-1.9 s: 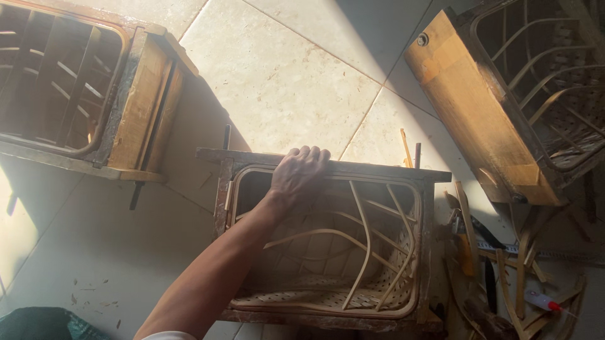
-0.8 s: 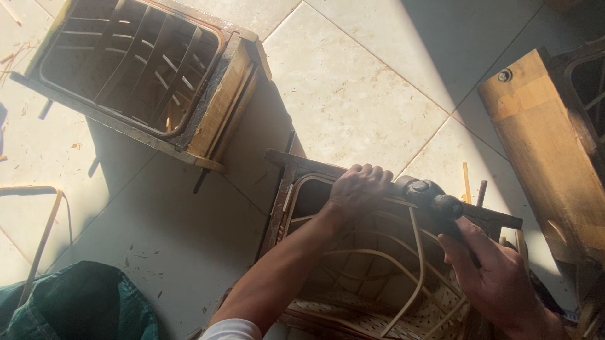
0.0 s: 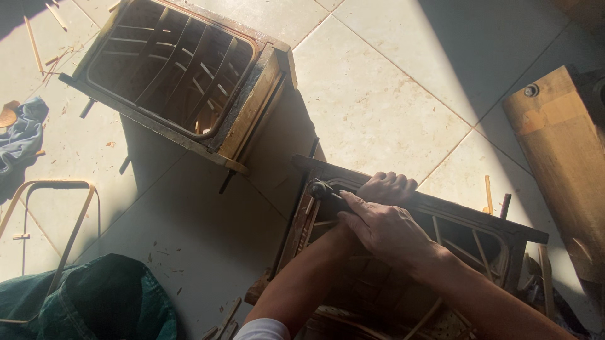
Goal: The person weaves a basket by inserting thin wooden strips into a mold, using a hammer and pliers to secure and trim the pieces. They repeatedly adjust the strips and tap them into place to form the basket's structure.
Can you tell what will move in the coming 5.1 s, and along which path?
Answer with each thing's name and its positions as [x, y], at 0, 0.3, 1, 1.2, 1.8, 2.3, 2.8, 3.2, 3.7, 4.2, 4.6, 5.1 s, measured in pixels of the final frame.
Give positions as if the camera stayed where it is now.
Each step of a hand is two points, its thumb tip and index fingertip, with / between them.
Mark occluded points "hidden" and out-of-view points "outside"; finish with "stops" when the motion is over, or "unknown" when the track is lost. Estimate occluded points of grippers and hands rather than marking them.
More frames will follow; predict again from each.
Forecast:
ball-peen hammer: [331, 195] [300, 216] [521, 234] [481, 223] [563, 263] [574, 279] outside outside stops
red-handled pliers: hidden hidden hidden hidden hidden hidden outside outside outside [515, 315] [517, 307] [522, 308]
left hand: [406, 195]/[399, 190] [408, 193]/[403, 186] [392, 216]/[379, 188] [397, 218]/[382, 192] [388, 210]/[376, 192] [387, 210]/[372, 189] [456, 236]/[468, 214] [466, 242]/[462, 227] [479, 228]/[475, 223] [486, 232]/[475, 233] [490, 236]/[477, 235] [486, 238]/[491, 235]
right hand: [344, 218]/[343, 191] [321, 234]/[317, 205] [503, 272]/[505, 245] [465, 262]/[472, 236] [529, 280]/[528, 262] [519, 288]/[517, 275] outside outside outside [521, 335]/[497, 326] [524, 317]/[508, 329] [534, 326]/outside

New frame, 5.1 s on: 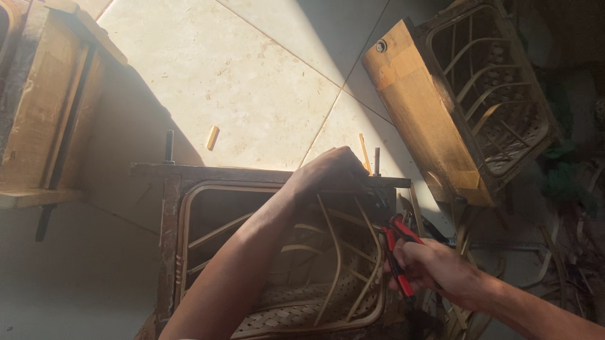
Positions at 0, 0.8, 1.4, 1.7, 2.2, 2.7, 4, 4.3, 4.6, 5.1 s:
red-handled pliers: [392, 236] [396, 236] [394, 234] [433, 274] outside outside stops
thin bamboo strip: [444, 287] [444, 287] [444, 287] [444, 287] [444, 287] [432, 263] [312, 249] [311, 252] [309, 254] [305, 270]
left hand: [360, 187]/[363, 182] [360, 183]/[354, 185] [364, 186]/[361, 185] [301, 186]/[318, 163] [211, 315]/[215, 288] [241, 337]/[243, 296] [274, 329]/[276, 306] [282, 330]/[280, 304] [277, 195]/[282, 163] [256, 197]/[265, 167]
right hand: [402, 247]/[405, 264] [402, 247]/[388, 254] [401, 238]/[397, 255] [433, 289]/[414, 285] outside [427, 256]/[433, 250] [317, 213]/[317, 188] [304, 212]/[305, 188] [294, 210]/[295, 187] [282, 214]/[285, 192]

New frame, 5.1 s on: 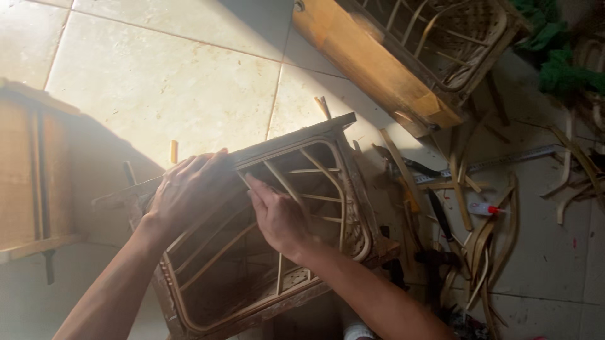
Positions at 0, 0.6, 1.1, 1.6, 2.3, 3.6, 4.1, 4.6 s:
thin bamboo strip: [274, 231] [288, 208] stops
bamboo strip: hidden hidden [499, 157] [374, 212] [271, 217] [254, 220] stops
wide bamboo strip: hidden hidden hidden hidden hidden hidden [448, 144] [508, 126]
left hand: [226, 184]/[223, 154] [198, 200]/[193, 164] [210, 242]/[190, 206] [275, 307]/[264, 287] [290, 316]/[280, 287] [200, 261]/[198, 232] unknown
right hand: [248, 190]/[248, 171] [450, 171]/[454, 166] [489, 171]/[494, 176] [374, 147]/[366, 119] [262, 186]/[260, 161] [387, 167]/[381, 154] [447, 113]/[450, 110] [500, 124]/[511, 123]

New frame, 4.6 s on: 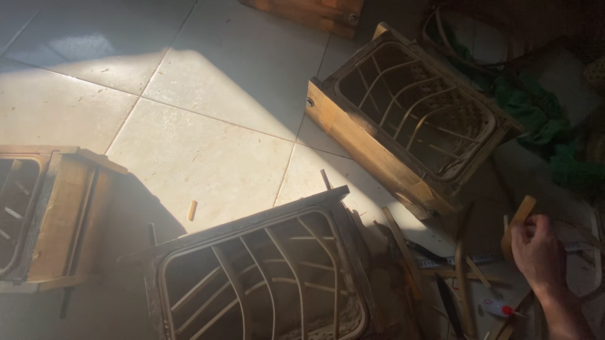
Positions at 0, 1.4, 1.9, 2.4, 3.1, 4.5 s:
ball-peen hammer: hidden hidden hidden hidden outside [399, 333]
wide bamboo strip: [515, 224] [219, 305] [239, 303] [214, 313] stops
right hand: [511, 219]/[525, 220] [230, 265]/[231, 240] [236, 261]/[238, 237] [238, 280]/[245, 248] outside outside/[411, 336]

